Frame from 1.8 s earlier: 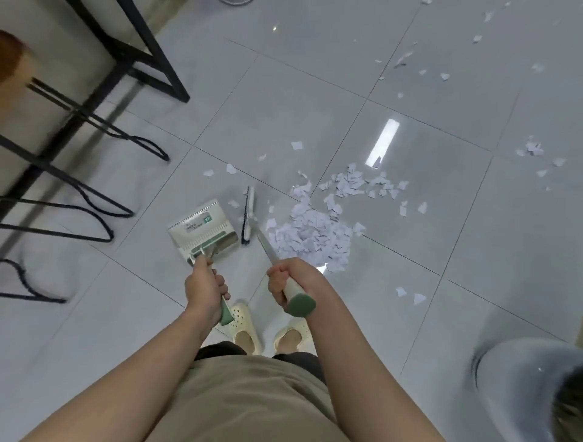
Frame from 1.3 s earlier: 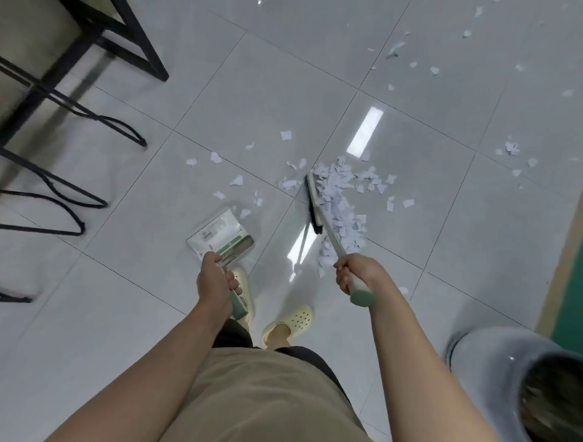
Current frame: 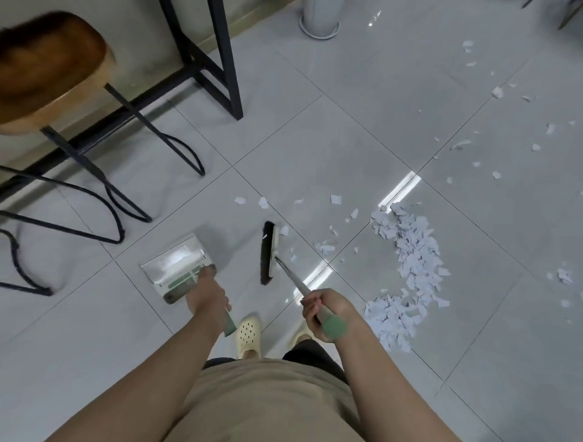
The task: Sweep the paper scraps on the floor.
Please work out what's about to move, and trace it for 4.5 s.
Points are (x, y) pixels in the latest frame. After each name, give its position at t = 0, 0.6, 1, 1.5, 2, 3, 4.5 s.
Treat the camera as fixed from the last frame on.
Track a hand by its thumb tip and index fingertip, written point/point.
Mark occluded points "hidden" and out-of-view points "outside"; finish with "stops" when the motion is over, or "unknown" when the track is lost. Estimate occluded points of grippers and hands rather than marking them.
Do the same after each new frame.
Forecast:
white and green broom: (283, 266) (421, 243) (313, 194) (223, 170) (382, 160) (467, 310) (460, 296)
long-handled white and green dustpan: (179, 269) (293, 246) (232, 230) (162, 198) (233, 156) (457, 194) (463, 188)
pile of white paper scraps: (413, 273) (457, 264) (416, 256) (416, 256) (402, 183) (467, 247) (467, 247)
left hand: (212, 272)/(222, 282) (260, 269)/(266, 275) (238, 244)/(244, 256) (165, 208)/(173, 219) (234, 163)/(238, 174) (423, 185)/(420, 179) (435, 184)/(432, 183)
right hand: (302, 306)/(312, 299) (360, 261)/(362, 254) (299, 245)/(305, 237) (231, 197)/(238, 190) (343, 184)/(345, 178) (422, 273)/(432, 276) (417, 268)/(428, 272)

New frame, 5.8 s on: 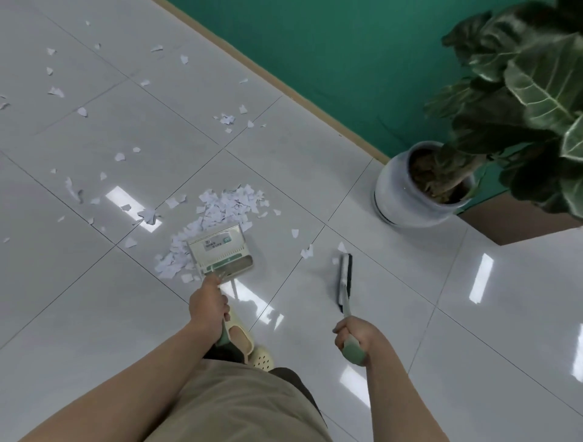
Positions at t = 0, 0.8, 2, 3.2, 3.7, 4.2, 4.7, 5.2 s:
white and green broom: (345, 296) (271, 178) (253, 121) (175, 133) (164, 161) (124, 202) (128, 170) (155, 251)
long-handled white and green dustpan: (220, 253) (140, 200) (177, 190) (126, 218) (84, 241) (89, 277) (115, 302) (162, 321)
pile of white paper scraps: (214, 217) (214, 217) (214, 217) (153, 173) (83, 147) (86, 153) (94, 120) (109, 113)
left hand: (220, 282)/(220, 292) (186, 228)/(182, 235) (204, 210)/(209, 216) (149, 227)/(157, 226) (128, 236)/(145, 238) (133, 283)/(141, 286) (151, 289)/(161, 284) (193, 300)/(205, 294)
right hand: (338, 337)/(341, 333) (285, 225)/(299, 225) (272, 149)/(285, 150) (191, 161)/(205, 158) (152, 189)/(163, 175) (135, 206)/(146, 194) (161, 220)/(158, 201) (199, 229)/(192, 222)

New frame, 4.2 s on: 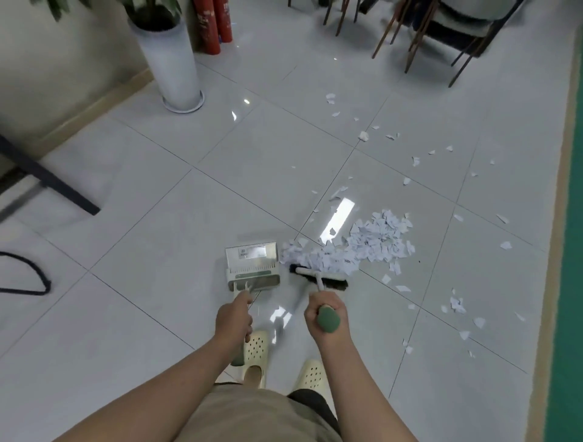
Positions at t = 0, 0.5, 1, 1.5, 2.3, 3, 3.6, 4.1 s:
white and green broom: (320, 283) (348, 295) (276, 326) (369, 256) (235, 283) (412, 192) (472, 298) outside
long-handled white and green dustpan: (252, 267) (228, 300) (209, 349) (216, 338) (170, 305) (287, 205) (423, 229) (449, 314)
pile of white paper scraps: (357, 246) (389, 255) (401, 258) (391, 243) (341, 238) (405, 172) (361, 217) (361, 217)
left hand: (249, 302)/(246, 311) (242, 324)/(245, 335) (231, 372)/(235, 386) (224, 358)/(228, 364) (184, 329)/(188, 334) (299, 224)/(290, 227) (409, 231)/(404, 235) (424, 300)/(418, 303)
right hand: (318, 292)/(331, 302) (304, 335)/(322, 332) (305, 363)/(311, 356) (359, 324)/(354, 319) (270, 324)/(277, 316) (394, 225)/(405, 224) (431, 334)/(446, 350) outside

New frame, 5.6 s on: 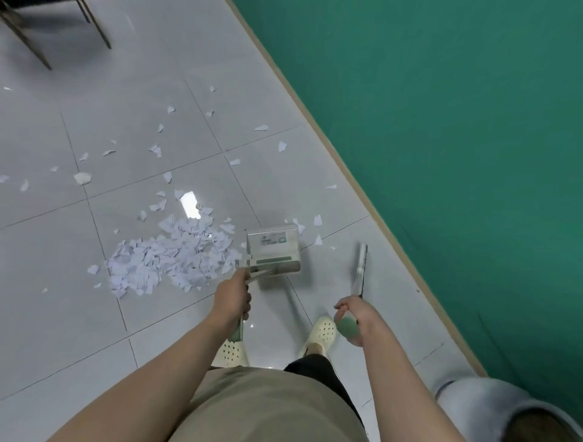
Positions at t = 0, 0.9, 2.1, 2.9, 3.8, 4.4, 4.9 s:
white and green broom: (357, 283) (371, 193) (300, 134) (341, 123) (322, 62) (245, 60) (275, 1)
long-handled white and green dustpan: (272, 252) (280, 222) (215, 169) (280, 143) (276, 87) (255, 95) (254, 52)
left hand: (246, 277)/(241, 288) (283, 229)/(291, 231) (243, 165)/(244, 171) (281, 143)/(287, 148) (272, 97)/(278, 99) (256, 89)/(262, 92) (261, 58)/(266, 59)
right hand: (336, 312)/(340, 308) (378, 233)/(381, 228) (340, 166)/(342, 159) (364, 142)/(364, 136) (337, 83)/(336, 78) (286, 57)/(286, 50) (297, 20)/(294, 19)

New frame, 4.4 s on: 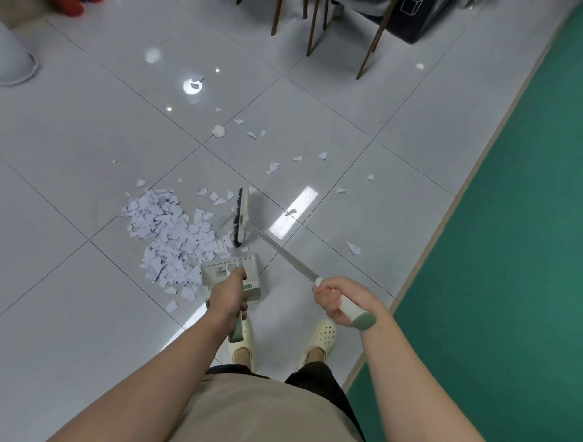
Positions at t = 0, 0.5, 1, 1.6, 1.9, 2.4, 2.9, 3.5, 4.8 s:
white and green broom: (273, 243) (414, 226) (382, 232) (387, 152) (421, 138) (406, 146) (353, 133) (403, 75) (331, 61)
long-handled white and green dustpan: (231, 280) (296, 247) (312, 233) (314, 202) (331, 167) (323, 152) (322, 169) (347, 124) (269, 131)
left hand: (244, 275)/(243, 285) (291, 259)/(293, 267) (304, 265)/(308, 273) (321, 202)/(323, 206) (322, 171)/(324, 177) (322, 164)/(324, 169) (334, 167)/(337, 173) (348, 136)/(352, 140) (295, 126)/(299, 129)
right hand: (313, 293)/(326, 287) (410, 269)/(406, 264) (396, 275)/(409, 264) (417, 201)/(427, 195) (427, 177)/(438, 172) (422, 171)/(423, 165) (400, 150)/(406, 137) (430, 108)/(432, 101) (355, 80)/(361, 70)

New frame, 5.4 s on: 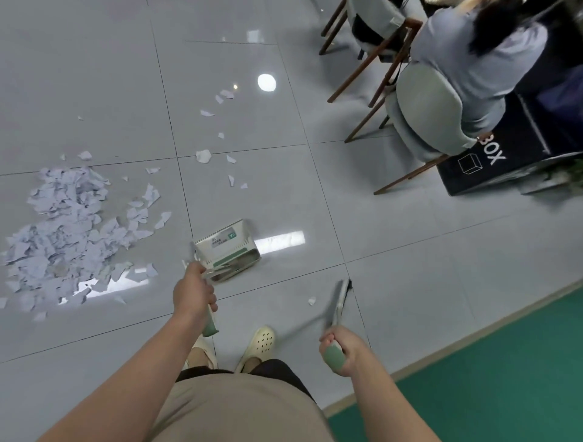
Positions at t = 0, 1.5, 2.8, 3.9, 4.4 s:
white and green broom: (339, 312) (294, 139) (299, 73) (205, 57) outside
long-handled white and green dustpan: (227, 252) (213, 159) (218, 102) (118, 96) (186, 37)
left hand: (204, 270)/(205, 278) (201, 163)/(205, 170) (221, 117)/(228, 126) (154, 96)/(159, 104) (181, 53)/(189, 55)
right hand: (324, 348)/(334, 340) (298, 171)/(305, 166) (312, 108)/(312, 108) (256, 73)/(257, 70) (278, 14)/(280, 3)

